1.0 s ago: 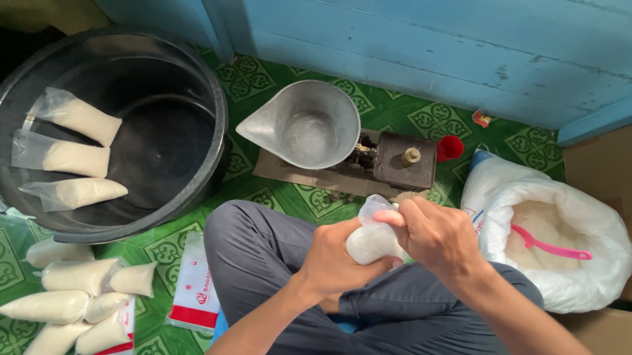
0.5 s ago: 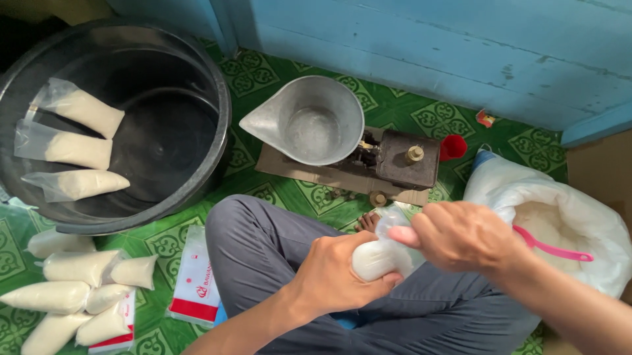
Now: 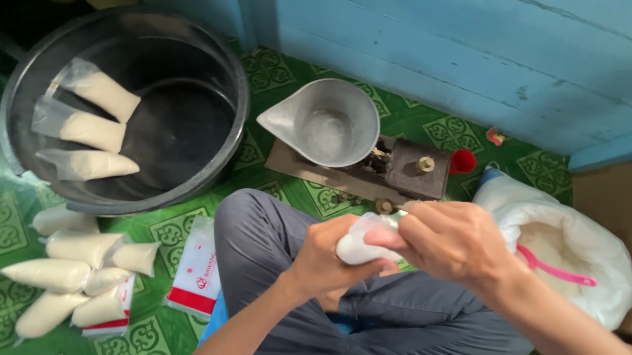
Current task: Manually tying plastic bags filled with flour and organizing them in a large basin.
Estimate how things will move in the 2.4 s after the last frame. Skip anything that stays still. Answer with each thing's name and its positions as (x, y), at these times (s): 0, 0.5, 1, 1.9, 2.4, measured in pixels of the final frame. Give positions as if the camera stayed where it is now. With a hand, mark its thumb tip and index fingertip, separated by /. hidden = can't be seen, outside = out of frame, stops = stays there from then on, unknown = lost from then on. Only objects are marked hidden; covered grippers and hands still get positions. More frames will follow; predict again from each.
clear plastic bag of flour: (364, 244) (297, 234) (261, 217) (256, 214) (251, 208)
left hand: (385, 265)/(376, 236) (292, 223)/(284, 213) (251, 209)/(243, 215) (242, 204)/(237, 204) (236, 204)/(239, 188)
right hand: (374, 227)/(418, 241) (296, 209)/(328, 221) (258, 213)/(292, 200) (284, 197)/(279, 192) (279, 188)/(274, 190)

